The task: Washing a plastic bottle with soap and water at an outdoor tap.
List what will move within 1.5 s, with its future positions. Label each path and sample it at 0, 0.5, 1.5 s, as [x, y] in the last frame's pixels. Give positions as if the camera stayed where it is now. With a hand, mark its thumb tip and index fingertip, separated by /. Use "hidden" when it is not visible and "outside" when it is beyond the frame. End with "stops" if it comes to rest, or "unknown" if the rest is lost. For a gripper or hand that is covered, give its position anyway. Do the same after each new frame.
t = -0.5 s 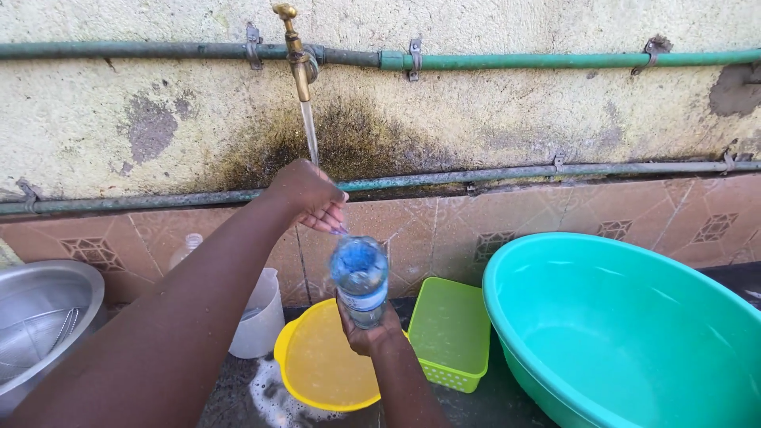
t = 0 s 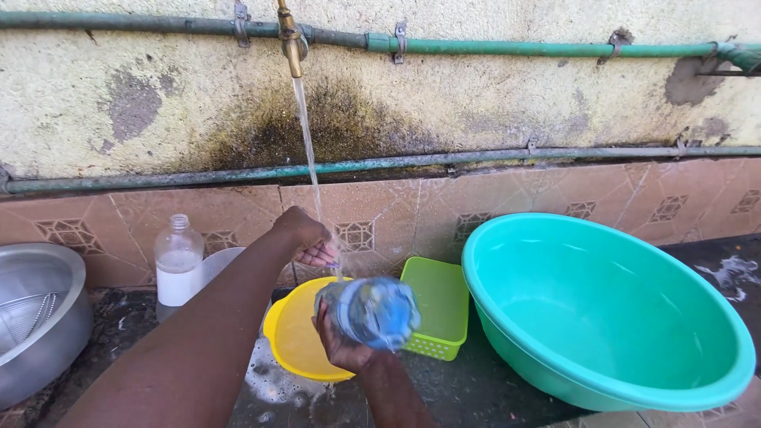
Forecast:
clear plastic bottle with blue label and cap: [364, 311] [285, 302] [295, 305]
left hand: [331, 242]/[330, 247] [271, 264]/[275, 266] [315, 287]/[301, 258]
right hand: [360, 294]/[331, 294] [306, 299]/[275, 295] [344, 287]/[335, 306]

